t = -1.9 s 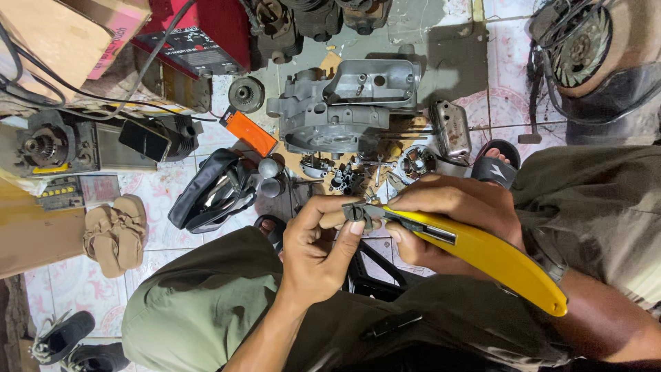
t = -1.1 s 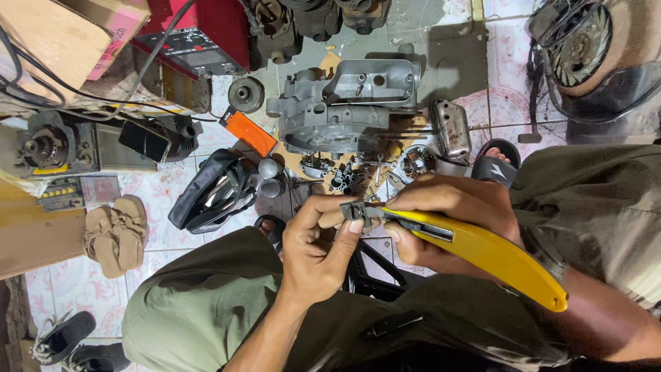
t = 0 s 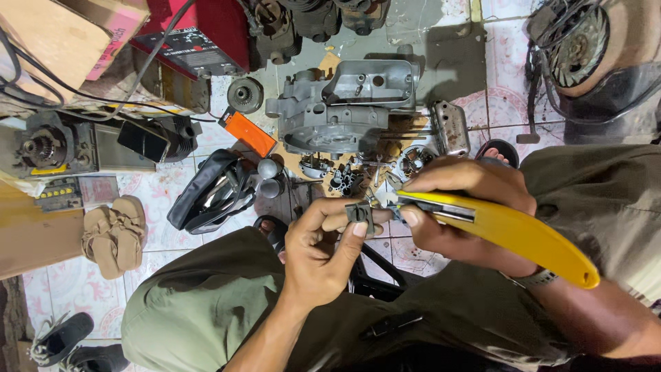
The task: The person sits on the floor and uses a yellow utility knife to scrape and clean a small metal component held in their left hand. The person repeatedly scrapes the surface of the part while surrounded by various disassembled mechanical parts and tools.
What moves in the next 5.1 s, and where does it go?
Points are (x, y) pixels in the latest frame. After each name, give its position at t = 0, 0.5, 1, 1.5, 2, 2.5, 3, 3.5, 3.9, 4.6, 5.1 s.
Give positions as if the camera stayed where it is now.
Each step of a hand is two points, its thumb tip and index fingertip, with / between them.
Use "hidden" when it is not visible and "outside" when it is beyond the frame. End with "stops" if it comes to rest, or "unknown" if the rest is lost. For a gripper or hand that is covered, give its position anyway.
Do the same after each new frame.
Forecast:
yellow utility knife: (501, 224) (489, 218) (494, 220) (489, 220) (489, 212) (490, 207) (492, 204) (492, 204) (492, 207) (490, 243) (480, 289)
left hand: (365, 227)/(362, 208) (360, 222)/(360, 201) (356, 221)/(359, 201) (361, 222)/(361, 203) (363, 224)/(364, 206) (364, 227)/(370, 208) (367, 228)/(373, 209) (371, 228)/(376, 209) (370, 227)/(377, 214) (362, 223)/(367, 207) (355, 216)/(364, 209)
right hand: (405, 209)/(413, 187) (399, 219)/(399, 197) (401, 227)/(396, 197) (400, 233)/(394, 197) (405, 226)/(392, 194) (408, 224)/(398, 194) (412, 224)/(400, 193) (417, 226)/(400, 198) (415, 229)/(399, 197) (409, 244)/(397, 207) (399, 256)/(394, 222)

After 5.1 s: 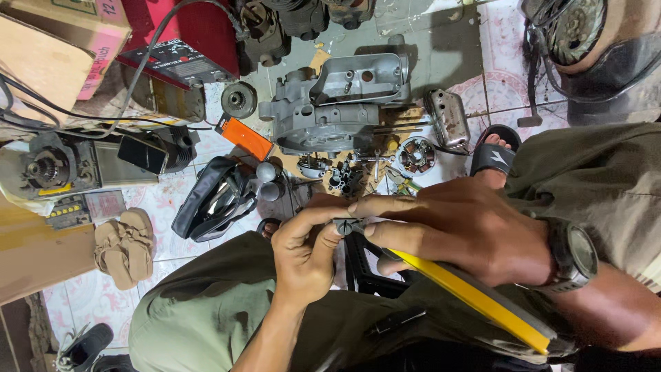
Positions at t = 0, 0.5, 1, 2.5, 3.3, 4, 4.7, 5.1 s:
yellow utility knife: (465, 292) (458, 290) (455, 292) (454, 288) stops
small dark metal component: (348, 225) (347, 223) (346, 222) (342, 217) stops
right hand: (384, 260)/(372, 229) (383, 253)/(370, 226) (390, 262)/(370, 230) (379, 272)/(367, 223) (379, 267)/(363, 221) (371, 267)/(359, 221) (373, 264)/(365, 220) (367, 265)/(365, 221)

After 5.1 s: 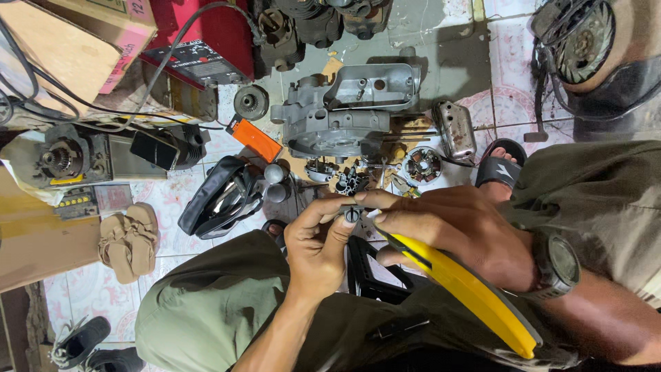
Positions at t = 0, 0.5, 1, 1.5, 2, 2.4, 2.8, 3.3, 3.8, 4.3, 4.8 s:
yellow utility knife: (462, 285) (461, 284) (477, 269) (473, 269) (466, 272) (462, 272) (467, 269) (463, 269) (458, 273) stops
right hand: (380, 262)/(381, 218) (380, 265)/(373, 218) (393, 273)/(391, 218) (387, 266)/(386, 211) stops

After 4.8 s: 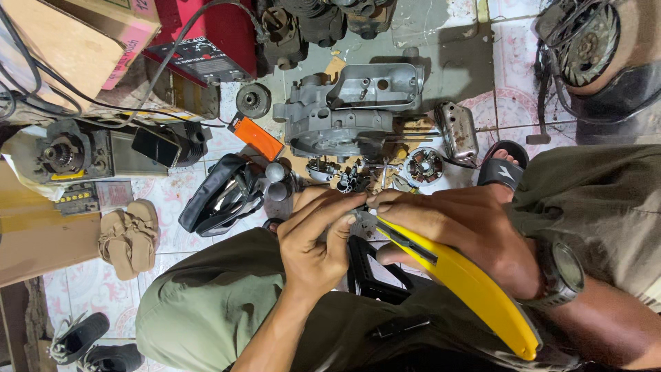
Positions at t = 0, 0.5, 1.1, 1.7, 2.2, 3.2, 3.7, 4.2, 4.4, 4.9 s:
yellow utility knife: (460, 275) (456, 276) (487, 263) (483, 255) (477, 249) (483, 250) (483, 249) (481, 250) (477, 248) (488, 248)
left hand: (348, 212)/(363, 197) (353, 211)/(363, 199) (354, 218)/(354, 197) (354, 220)/(360, 200) (356, 220)/(363, 197) (358, 225)/(366, 202) (359, 224)/(367, 202) (360, 225)/(368, 203) (359, 224)/(367, 202) (346, 212)/(348, 195)
right hand: (385, 267)/(385, 211) (385, 267)/(382, 212) (404, 256)/(399, 211) (401, 245)/(395, 206) (396, 240)/(391, 203) (402, 244)/(391, 207) (403, 242)/(395, 205) (403, 241)/(392, 205) (399, 240)/(389, 205) (403, 246)/(396, 204)

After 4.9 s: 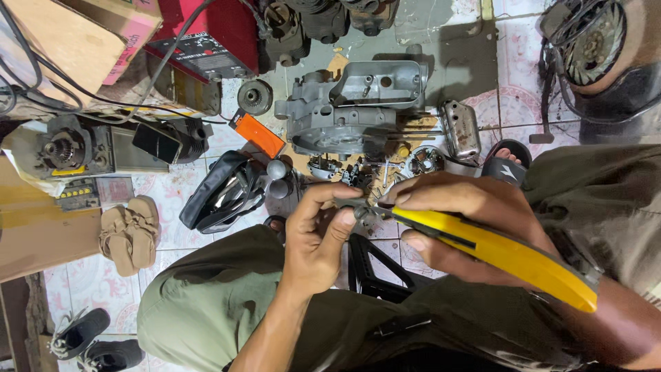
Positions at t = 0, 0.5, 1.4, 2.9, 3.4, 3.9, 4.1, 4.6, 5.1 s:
yellow utility knife: (497, 249) (485, 262) (478, 263) (473, 264) (477, 265) (474, 272) stops
small dark metal component: (358, 210) (361, 211) (358, 210) (366, 216) (367, 216) (367, 215) (370, 214) stops
left hand: (350, 211)/(352, 194) (356, 213)/(365, 194) (350, 210)/(360, 198) (342, 208)/(363, 206) stops
right hand: (409, 246)/(403, 204) (401, 248)/(397, 211) (403, 252)/(391, 212) (400, 250)/(392, 219) (399, 251)/(388, 214) (399, 252)/(389, 218) (396, 251)/(392, 216) (392, 252)/(392, 213) (390, 250)/(393, 212)

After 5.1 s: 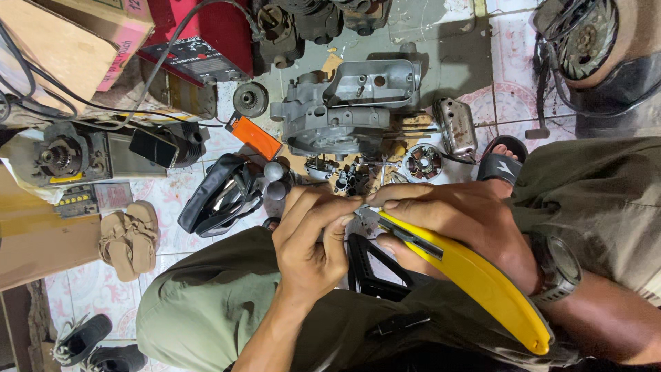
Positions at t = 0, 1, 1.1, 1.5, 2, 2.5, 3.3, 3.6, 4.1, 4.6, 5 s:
yellow utility knife: (466, 270) (481, 246) (481, 247) (484, 245) (484, 243) (481, 239) (467, 235) (460, 235) (456, 235) (452, 230) (451, 226)
small dark metal component: (362, 211) (350, 211) (351, 210) (351, 210) (349, 208) (347, 207) (346, 210) (342, 211) (338, 216) stops
left hand: (340, 212)/(357, 204) (344, 215)/(346, 193) (344, 214)/(350, 196) (345, 217)/(354, 193) (342, 216)/(349, 183) (342, 215)/(349, 188) (341, 217)/(347, 182) (338, 219)/(345, 183) (333, 223)/(344, 189) (330, 223)/(340, 188) (330, 228)/(340, 193)
right hand: (381, 248)/(382, 211) (397, 239)/(390, 206) (397, 240)/(390, 206) (398, 238)/(391, 204) (399, 237)/(392, 203) (398, 236)/(389, 201) (395, 241)/(381, 201) (403, 238)/(379, 203) (399, 245)/(380, 206) (394, 240)/(379, 205) (391, 242)/(381, 204)

